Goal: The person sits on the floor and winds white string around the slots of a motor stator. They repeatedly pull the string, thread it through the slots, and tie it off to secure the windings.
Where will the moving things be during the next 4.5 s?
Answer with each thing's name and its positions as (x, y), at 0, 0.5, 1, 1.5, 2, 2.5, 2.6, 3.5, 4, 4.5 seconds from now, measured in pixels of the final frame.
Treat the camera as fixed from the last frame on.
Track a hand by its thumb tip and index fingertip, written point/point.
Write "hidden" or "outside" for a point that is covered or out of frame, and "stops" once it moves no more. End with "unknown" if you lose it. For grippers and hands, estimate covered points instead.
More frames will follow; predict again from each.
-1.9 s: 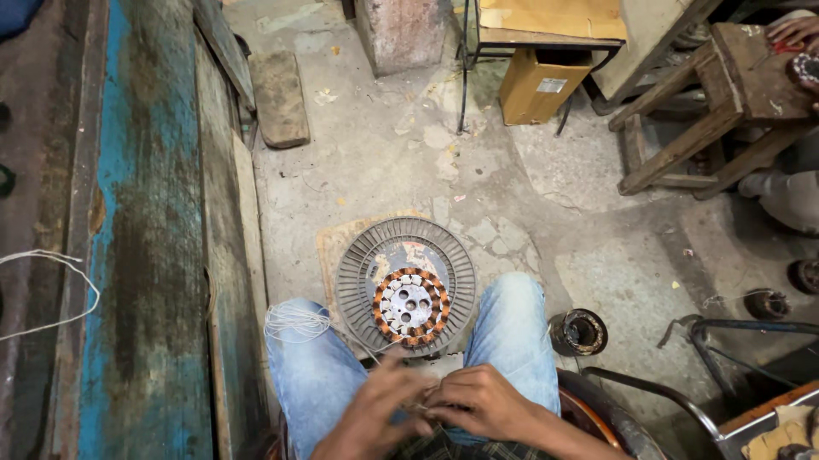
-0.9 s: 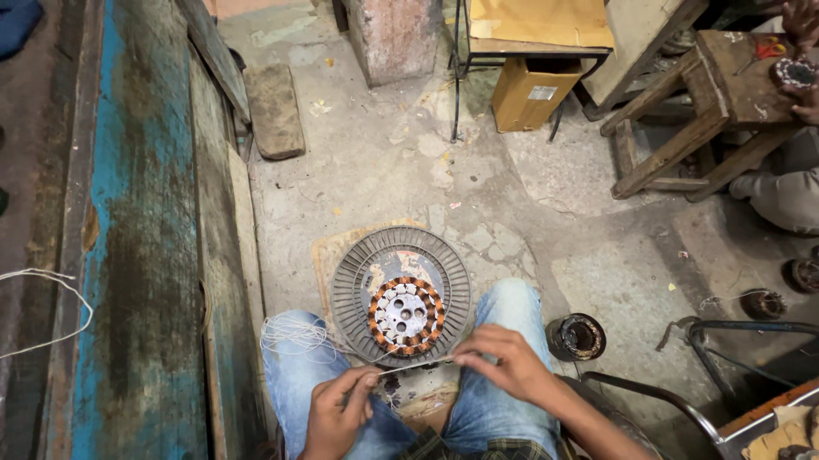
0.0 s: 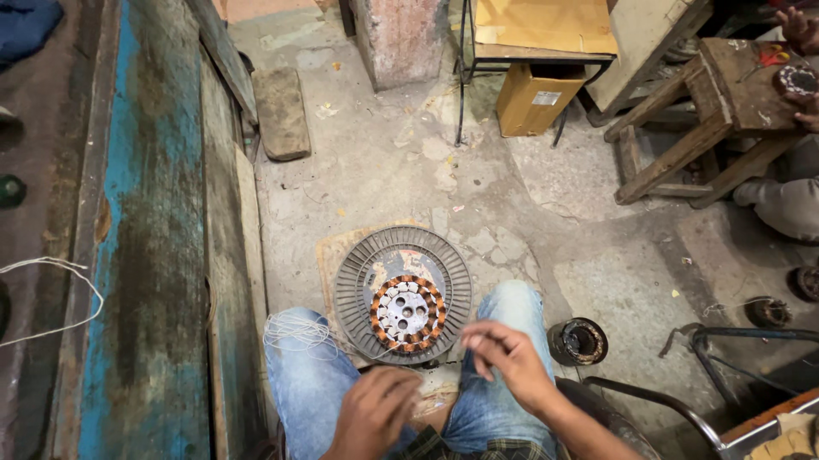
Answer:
long white string: (429, 371) (413, 396) (414, 389) (401, 386) (411, 386) (404, 376) (400, 375) (384, 343) stops
left hand: (415, 400)/(415, 385) (418, 407)/(416, 379) (403, 395)/(403, 386) (391, 377)/(390, 365) (398, 381)/(400, 376) (395, 365)/(393, 361) (395, 361)/(390, 360) (398, 362)/(395, 357) stops
right hand: (471, 348)/(459, 341) (438, 400)/(430, 395) (442, 383)/(440, 374) (438, 389)/(437, 378) (438, 396)/(447, 391) (433, 376)/(440, 370) (428, 369)/(435, 366) (439, 309)/(444, 311) stops

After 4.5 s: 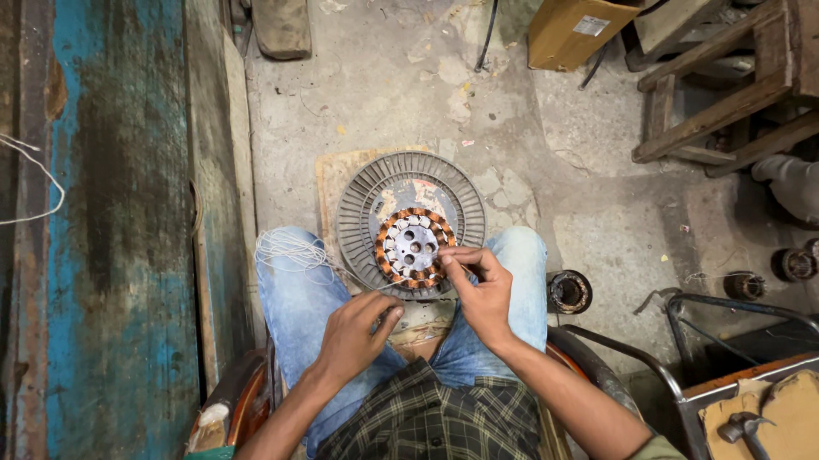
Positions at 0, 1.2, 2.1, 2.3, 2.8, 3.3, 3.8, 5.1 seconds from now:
long white string: (389, 285) (381, 286) (386, 288) (387, 287) (388, 286) (359, 282) (357, 278) (390, 337)
left hand: (400, 312)/(397, 307) (399, 313)/(395, 308) (399, 310)/(396, 300) (398, 309)/(395, 297) (398, 309)/(393, 298) (399, 305)/(395, 288) (397, 298)/(394, 279) (421, 423)/(419, 428)
right hand: (449, 261)/(454, 264) (447, 261)/(452, 263) (440, 250)/(444, 250) (438, 246)/(443, 245) (447, 242)/(451, 244) (440, 244)/(443, 243) (441, 247)/(445, 247) (462, 408)/(442, 386)

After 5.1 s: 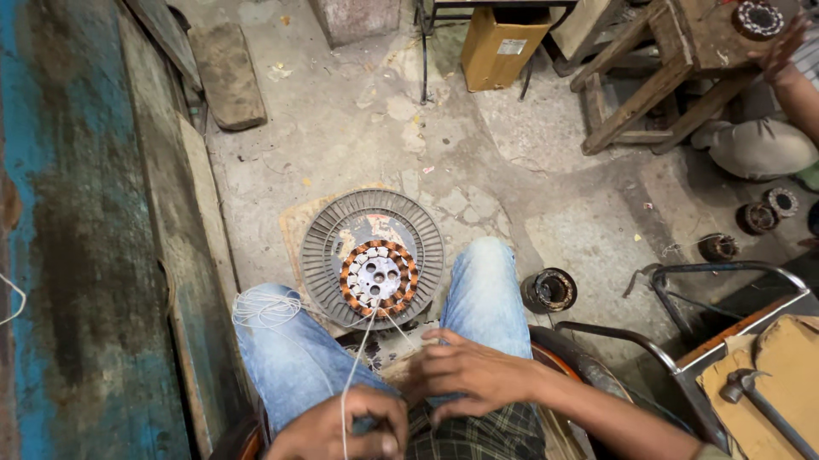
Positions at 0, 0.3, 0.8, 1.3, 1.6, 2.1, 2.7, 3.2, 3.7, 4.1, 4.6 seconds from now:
long white string: (358, 358) (440, 299) (389, 336) (436, 305) (393, 311) (429, 308) (438, 292) (406, 299) (415, 301) (438, 289) (365, 323)
left hand: (397, 434)/(398, 439) (359, 350)/(377, 360) (397, 372)/(397, 372) (376, 360)/(378, 361) (385, 366)/(385, 366) (380, 362)/(377, 365) (375, 358)/(374, 358) (375, 355)/(377, 355) (382, 352)/(382, 353) (375, 352)/(377, 352) (373, 348)/(387, 351)
right hand: (438, 413)/(416, 395) (682, 266)/(662, 264) (474, 347)/(471, 328) (690, 229)/(676, 229) (456, 344)/(446, 327) (634, 226)/(642, 192) (699, 222)/(706, 203) (522, 302)/(508, 288) (490, 300)/(489, 261) (639, 223)/(634, 210) (398, 339)/(385, 323)

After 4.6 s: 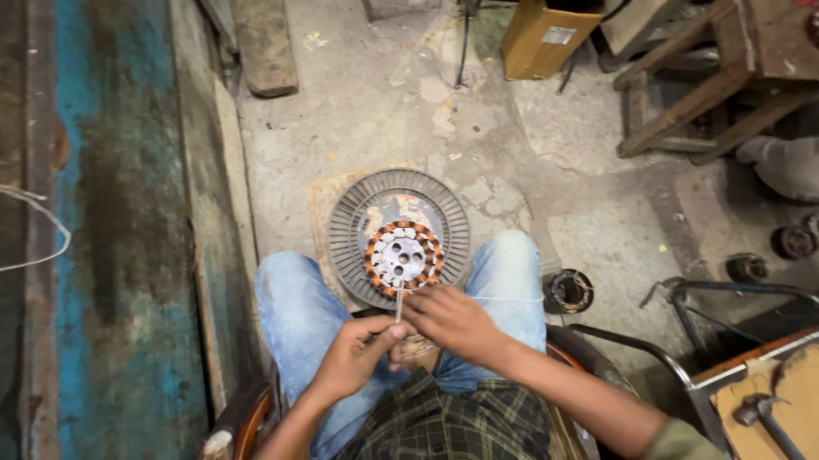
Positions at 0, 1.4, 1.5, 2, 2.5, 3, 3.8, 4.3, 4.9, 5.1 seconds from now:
long white string: (399, 304) (413, 277) (413, 277) (413, 277) (436, 290) (436, 319) (412, 314) (407, 307) (394, 299) (392, 307)
left hand: (399, 330)/(411, 335) (399, 292)/(398, 273) (400, 293)/(398, 272) (404, 303)/(398, 268) stops
right hand: (423, 325)/(412, 307) (404, 260)/(412, 255) (404, 260)/(413, 255) (428, 247)/(433, 236) (450, 301)/(459, 279) (498, 340)/(489, 345) (430, 335)/(420, 344) (409, 338)/(403, 330) (421, 308)/(414, 331) (411, 318)/(407, 338)

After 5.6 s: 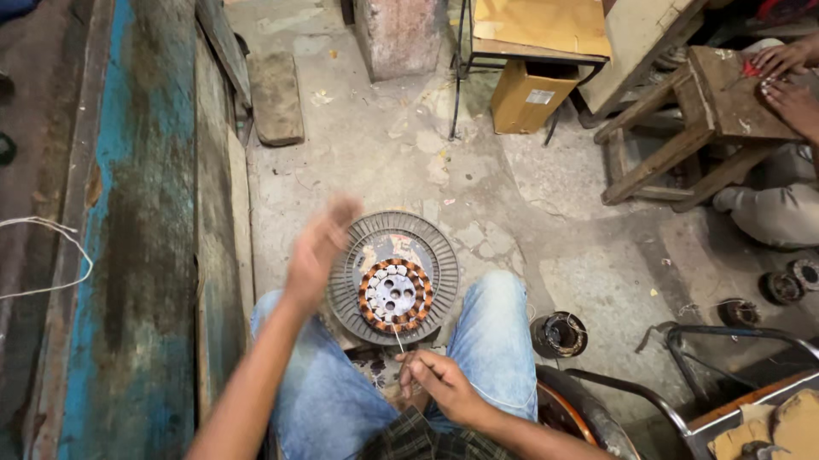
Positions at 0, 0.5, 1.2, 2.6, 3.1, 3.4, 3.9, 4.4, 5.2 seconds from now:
long white string: (399, 342) (397, 346) (391, 355) (380, 357) (407, 371) (411, 368) (395, 366) (393, 361) (383, 332)
left hand: (342, 228)/(349, 201) outside (401, 393)/(411, 398) (394, 406)/(390, 397) (389, 398)/(386, 399) (392, 390)/(390, 355) (370, 392)/(381, 396) (398, 417)/(390, 366) (293, 345)/(318, 350)
right hand: (417, 364)/(409, 383) (409, 373)/(406, 389) (436, 395)/(433, 398) (435, 361)/(428, 370) (443, 350)/(435, 359) (438, 355)/(429, 364) (425, 388)/(422, 391) (416, 405)/(415, 399) (463, 334)/(465, 329)

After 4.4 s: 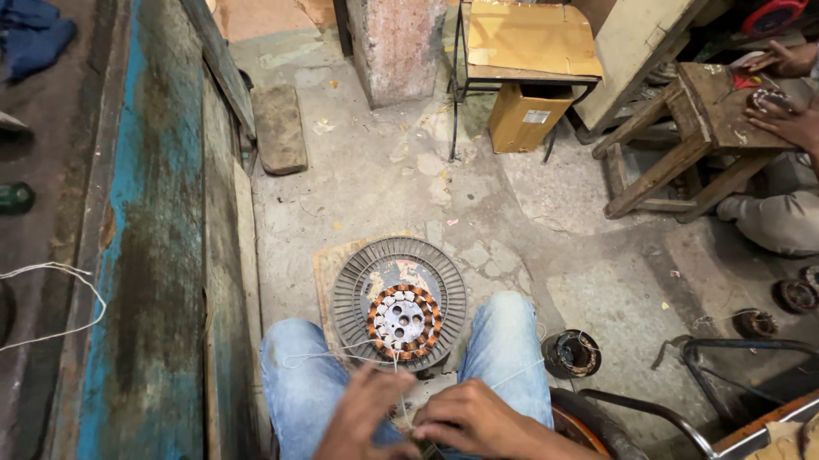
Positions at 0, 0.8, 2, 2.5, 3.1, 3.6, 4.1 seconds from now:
long white string: (399, 383) (387, 354) (390, 346) (384, 369) (415, 372) (408, 376) (292, 345)
left hand: (406, 440)/(396, 387) (298, 370)/(323, 374) (310, 373)/(324, 369) (366, 402)/(382, 387) (310, 357)/(314, 295) (210, 410)/(332, 303) (278, 342)/(363, 266)
right hand: (424, 428)/(422, 422) (468, 352)/(470, 347) (482, 339)/(481, 333) (446, 386)/(443, 382) (434, 405)/(433, 399) (433, 417)/(431, 410) (431, 424)/(428, 416)

